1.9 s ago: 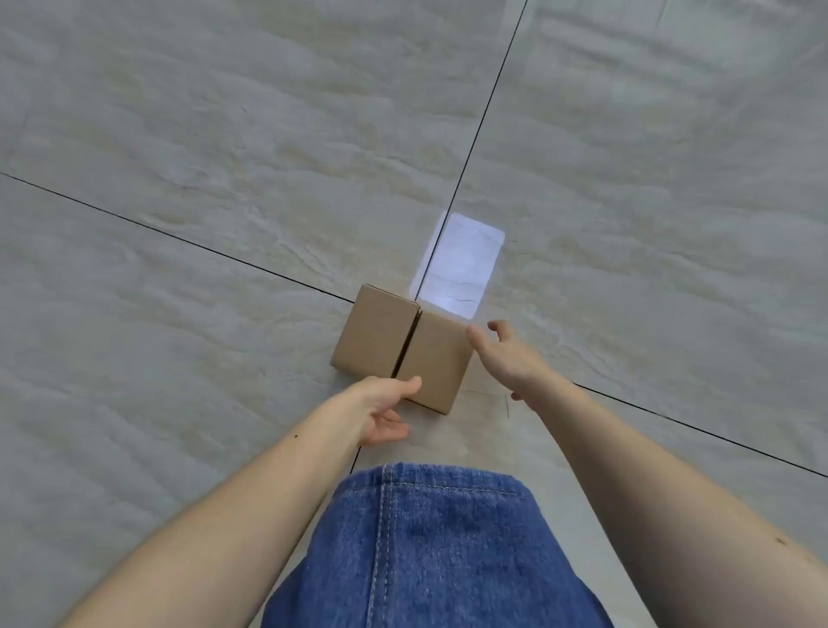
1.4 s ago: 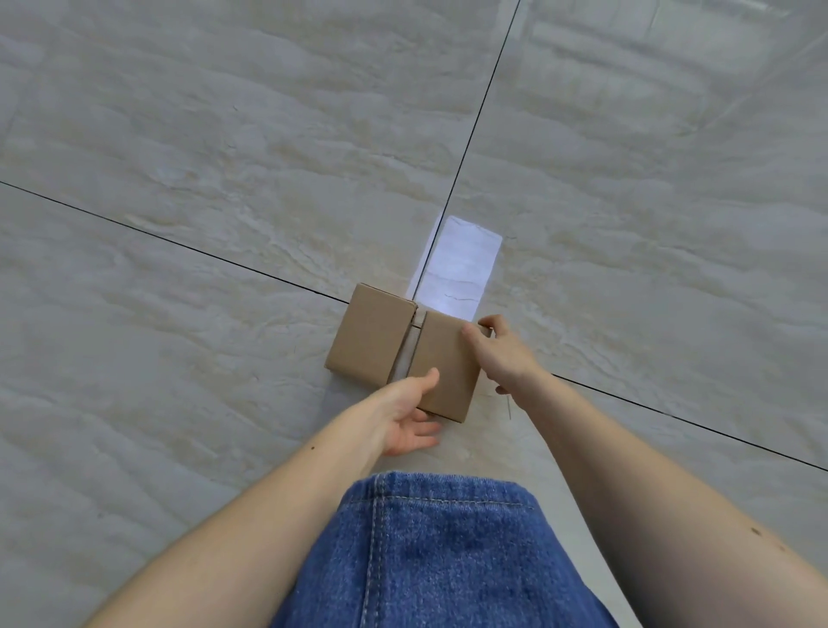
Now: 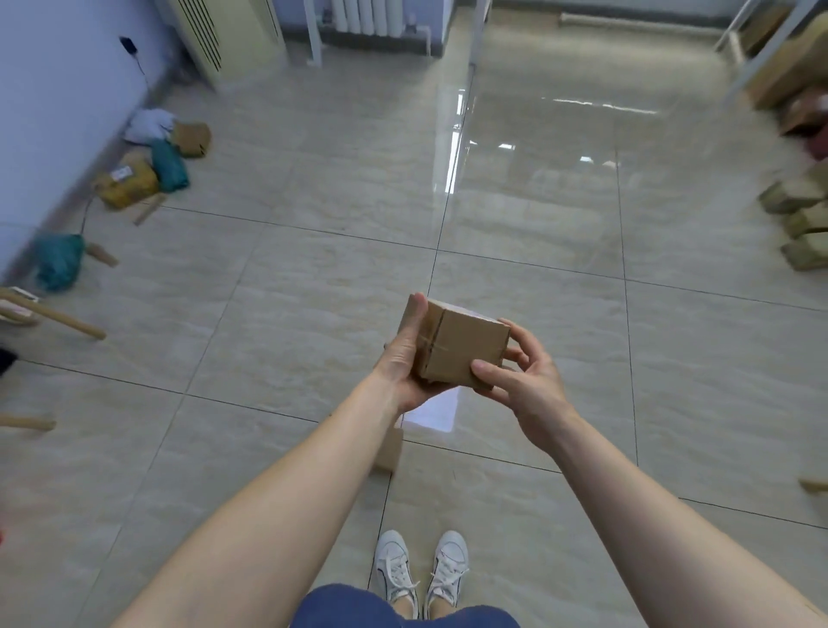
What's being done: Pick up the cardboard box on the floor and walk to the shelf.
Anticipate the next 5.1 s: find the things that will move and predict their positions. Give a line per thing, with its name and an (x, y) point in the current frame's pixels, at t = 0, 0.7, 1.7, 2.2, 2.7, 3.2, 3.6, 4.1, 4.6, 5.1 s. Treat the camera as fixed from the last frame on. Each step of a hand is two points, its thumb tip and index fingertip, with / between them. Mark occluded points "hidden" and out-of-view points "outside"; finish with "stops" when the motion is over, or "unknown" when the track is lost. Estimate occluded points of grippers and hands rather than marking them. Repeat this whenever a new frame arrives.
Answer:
small cardboard box with white label: (459, 346) (483, 311) (503, 307) (515, 281) (523, 243) (592, 146) (634, 70) outside outside outside
left hand: (432, 289)/(452, 327) (454, 259)/(448, 278) (464, 279)/(460, 294) (481, 279)/(481, 279) (499, 236)/(485, 226) (576, 132)/(544, 133) (618, 50)/(601, 66) outside outside outside
right hand: (470, 367)/(492, 321) (530, 315)/(536, 297) (565, 269)/(552, 276) (545, 267)/(552, 281) (574, 217)/(562, 240) (634, 148)/(624, 151) (678, 63)/(656, 76) outside outside outside

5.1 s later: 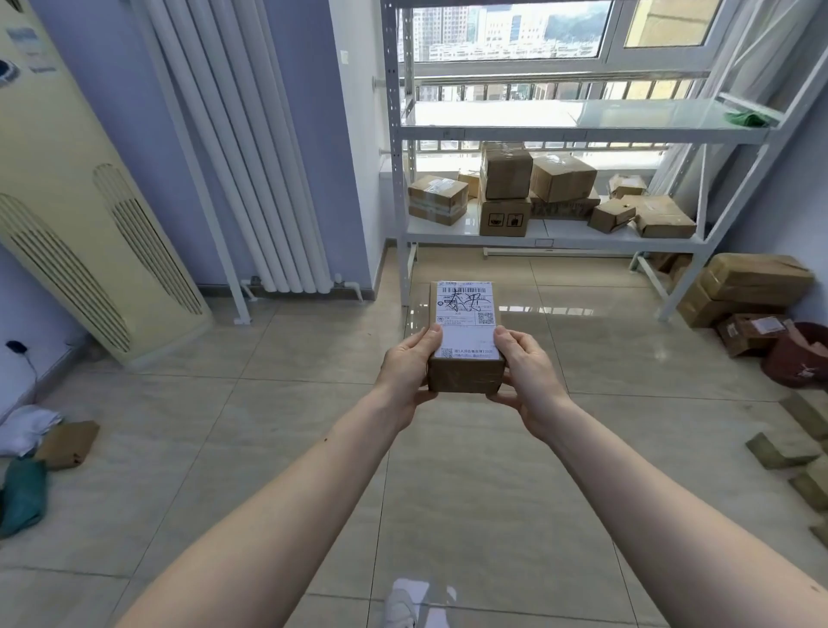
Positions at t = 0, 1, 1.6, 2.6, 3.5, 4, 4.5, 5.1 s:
small cardboard box with white label: (466, 337) (455, 170) (449, 131) (456, 101) stops
left hand: (443, 326)/(447, 330) (442, 161)/(445, 170) (441, 127)/(442, 128) (449, 100)/(453, 102) (451, 94)/(448, 110) (451, 114)/(448, 107) stops
right hand: (496, 327)/(490, 333) (471, 162)/(469, 170) (459, 130)/(457, 134) (464, 98)/(464, 104) (462, 97)/(468, 106) (459, 112)/(468, 106) stops

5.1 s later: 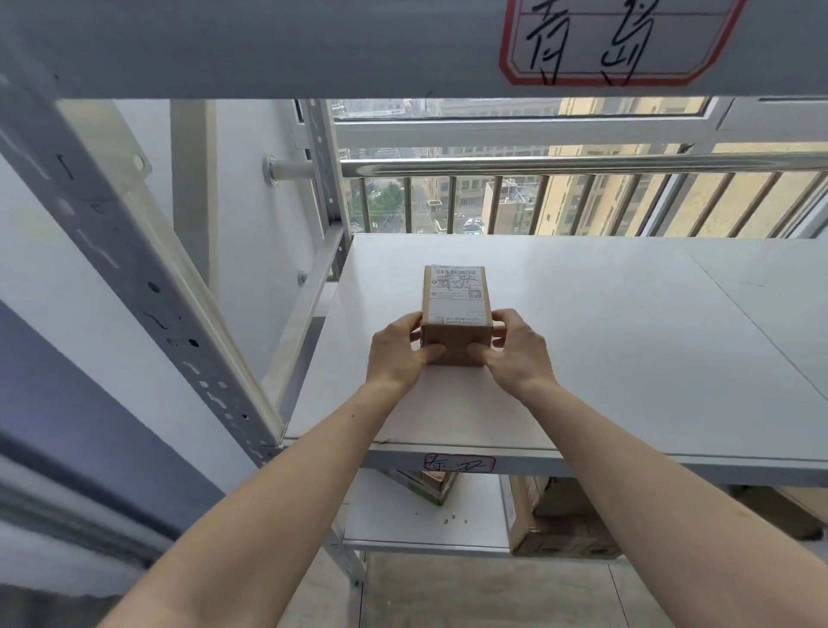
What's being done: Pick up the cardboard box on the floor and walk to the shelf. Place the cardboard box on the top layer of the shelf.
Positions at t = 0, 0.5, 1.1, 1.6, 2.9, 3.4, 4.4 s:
left hand: (441, 349)/(433, 318) (447, 352)/(398, 301) (356, 333)/(341, 321) (219, 466)/(216, 450) unknown
right hand: (471, 344)/(486, 316) (471, 347)/(504, 310) (440, 341)/(446, 322) (304, 438)/(301, 414) unknown

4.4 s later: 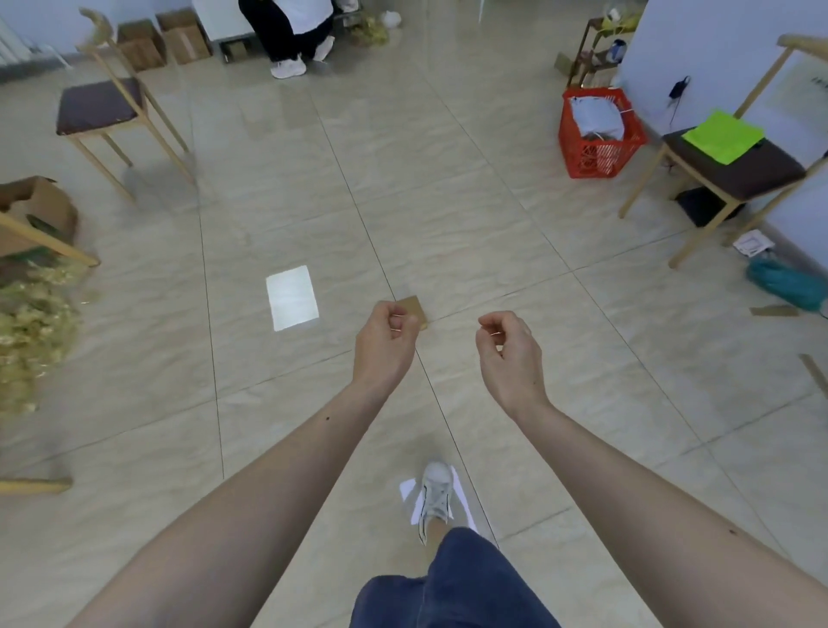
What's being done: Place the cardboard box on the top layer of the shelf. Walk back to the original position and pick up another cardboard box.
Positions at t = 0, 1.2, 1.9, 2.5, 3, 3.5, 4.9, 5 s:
left hand: (410, 315)/(407, 313) (378, 124)/(381, 127) (445, 83)/(446, 82) (463, 100)/(466, 102) (478, 129)/(483, 138) (433, 190)/(437, 197) (414, 315)/(419, 319) (414, 314)/(420, 319)
right hand: (486, 331)/(480, 322) (412, 160)/(414, 160) (452, 125)/(458, 128) (436, 138)/(444, 144) (436, 159)/(442, 166) (400, 203)/(403, 210) (406, 319)/(403, 326) (407, 319)/(403, 324)

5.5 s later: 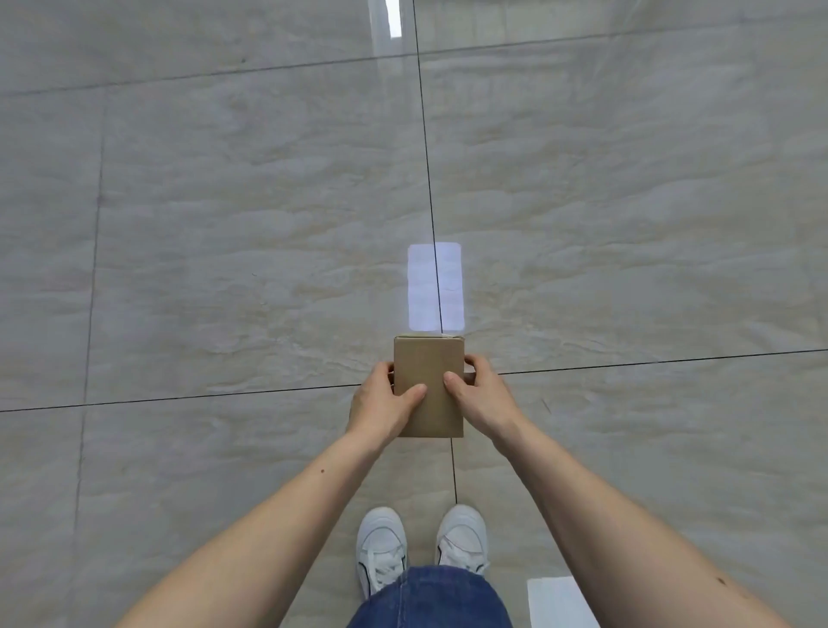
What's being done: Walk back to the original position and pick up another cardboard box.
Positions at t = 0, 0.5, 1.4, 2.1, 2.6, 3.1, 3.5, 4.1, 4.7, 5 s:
small taped cardboard box with white label: (430, 386) (451, 272) hidden hidden hidden hidden hidden hidden hidden hidden
left hand: (423, 387)/(400, 369) (439, 313)/(350, 215) unknown
right hand: (447, 373)/(458, 360) (534, 256)/(520, 197) unknown

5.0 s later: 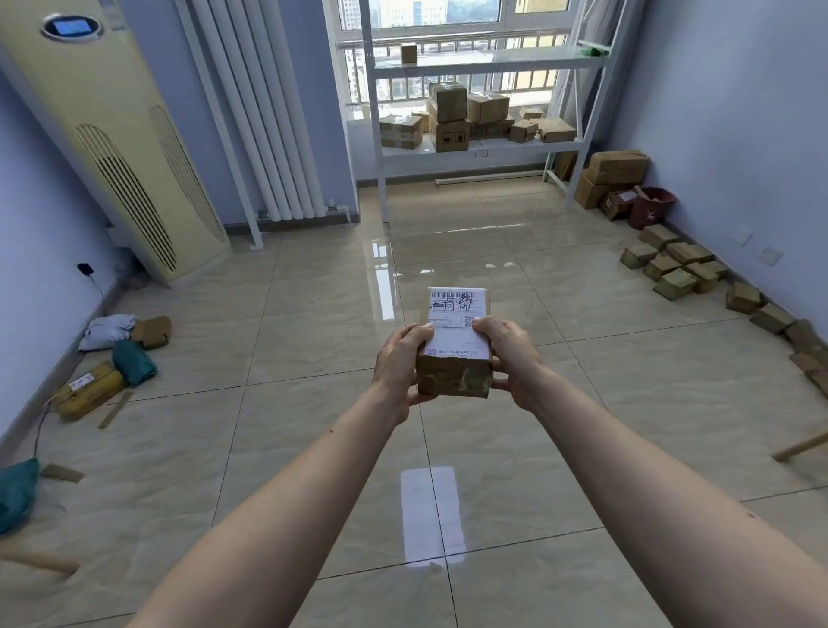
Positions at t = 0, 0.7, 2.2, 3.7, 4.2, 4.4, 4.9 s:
small taped cardboard box with white label: (455, 341) (458, 306) (430, 179) (411, 77) (414, 51) (412, 44) (408, 26)
left hand: (432, 329)/(435, 330) (443, 297)/(431, 296) (423, 181)/(420, 174) (408, 80)/(405, 76) (413, 56)/(409, 52) (411, 47)/(404, 45) (406, 31)/(401, 27)
right hand: (473, 321)/(474, 325) (480, 303)/(480, 304) (437, 181)/(448, 182) (415, 78)/(422, 80) (418, 52)/(424, 54) (416, 45)/(422, 47) (412, 27)/(417, 27)

